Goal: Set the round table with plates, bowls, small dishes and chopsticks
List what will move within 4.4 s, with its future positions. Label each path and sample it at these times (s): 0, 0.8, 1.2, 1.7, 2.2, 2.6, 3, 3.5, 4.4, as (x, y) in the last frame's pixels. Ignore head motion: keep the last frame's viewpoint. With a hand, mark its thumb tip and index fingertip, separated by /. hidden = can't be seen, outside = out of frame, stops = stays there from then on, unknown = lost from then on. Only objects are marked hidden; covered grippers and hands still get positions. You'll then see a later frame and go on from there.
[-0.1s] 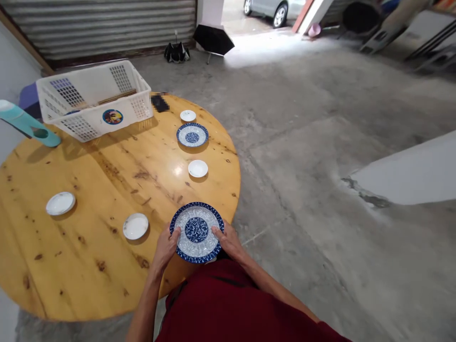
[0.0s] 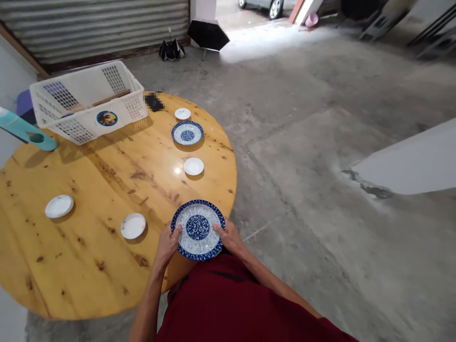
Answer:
blue and white patterned plate: (198, 229) (293, 196) (280, 172) (244, 141) (212, 126) (194, 127) (191, 131) (190, 134) (189, 136)
left hand: (180, 224)/(183, 223) (275, 192)/(272, 195) unknown
right hand: (214, 224)/(214, 223) (309, 191)/(302, 194) (292, 164)/(289, 169) (253, 134)/(252, 140) (217, 117)/(219, 121) (197, 116)/(199, 119) (193, 122)/(194, 124) (191, 126)/(190, 129) (191, 126)/(193, 131)

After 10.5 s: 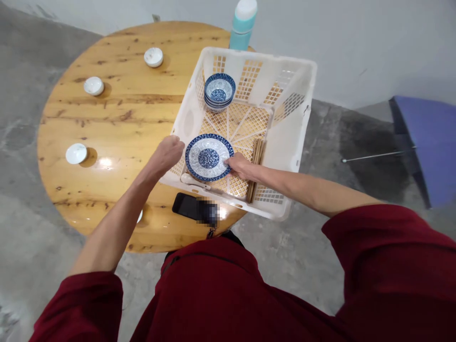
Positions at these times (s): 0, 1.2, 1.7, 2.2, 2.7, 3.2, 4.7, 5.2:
right hand: (224, 165)/(225, 160) (236, 140)/(238, 137) (170, 261)/(175, 250) (88, 304)/(91, 297) (73, 253)/(72, 251) (30, 233)/(29, 231) (25, 125)/(30, 124) (16, 99)/(28, 103)

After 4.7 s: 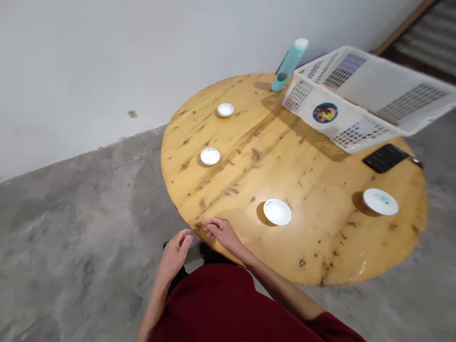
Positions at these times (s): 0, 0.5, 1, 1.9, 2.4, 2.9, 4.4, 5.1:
small white dish: (226, 109) (226, 109) (226, 109) (226, 109) (229, 106) (216, 135) (213, 158) (194, 165)
left hand: (189, 237)/(193, 234) (149, 196)/(157, 196) (163, 169)/(169, 171) (212, 106)/(208, 111) (221, 104)/(220, 109) (210, 125)/(210, 128) unknown
right hand: (208, 228)/(204, 226) (170, 213)/(172, 212) (174, 189)/(176, 189) (186, 172)/(189, 181) (189, 159)/(189, 169) (211, 144)/(211, 150) (216, 159)/(220, 163) (193, 170)/(191, 171)

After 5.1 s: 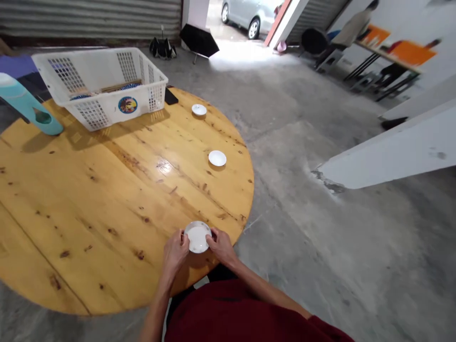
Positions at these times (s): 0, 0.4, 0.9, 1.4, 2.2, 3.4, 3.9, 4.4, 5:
small white dish: (197, 237) (238, 239) (306, 237) (281, 192) (229, 153) (220, 154) (237, 151) (263, 134) (275, 113)
left hand: (184, 235)/(188, 238) (221, 238)/(224, 241) (289, 235)/(289, 237) (269, 194)/(266, 195) (222, 160)/(221, 161) (215, 162)/(208, 164) (228, 157)/(227, 160) (255, 140)/(253, 142) (269, 118)/(266, 121)
right hand: (207, 235)/(206, 239) (244, 239)/(240, 241) (308, 235)/(296, 236) (286, 191)/(277, 195) (232, 151)/(228, 155) (221, 152)/(215, 152) (237, 150)/(238, 153) (266, 133)/(259, 138) (275, 113)/(269, 120)

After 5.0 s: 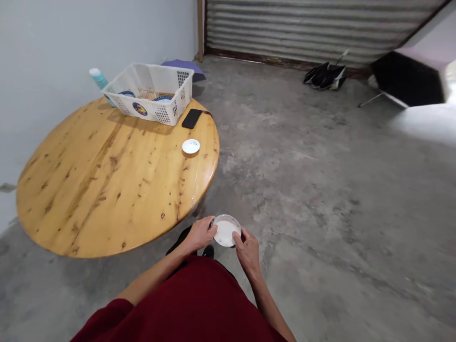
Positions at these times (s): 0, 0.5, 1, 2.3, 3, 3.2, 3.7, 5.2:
small white dish: (226, 230) (231, 186) (210, 155) (191, 148) stops
left hand: (215, 226)/(219, 225) (222, 183)/(224, 182) (200, 154)/(203, 155) (184, 151)/(185, 153) (182, 152)/(182, 153) (184, 149)/(184, 151) (186, 151)/(185, 153) (184, 148)/(188, 151)
right hand: (234, 232)/(230, 230) (237, 184)/(235, 187) (216, 151)/(214, 155) (196, 143)/(193, 144) (194, 144)/(190, 145) (194, 143)/(191, 143) (196, 140)/(194, 142) (193, 145)/(194, 149)

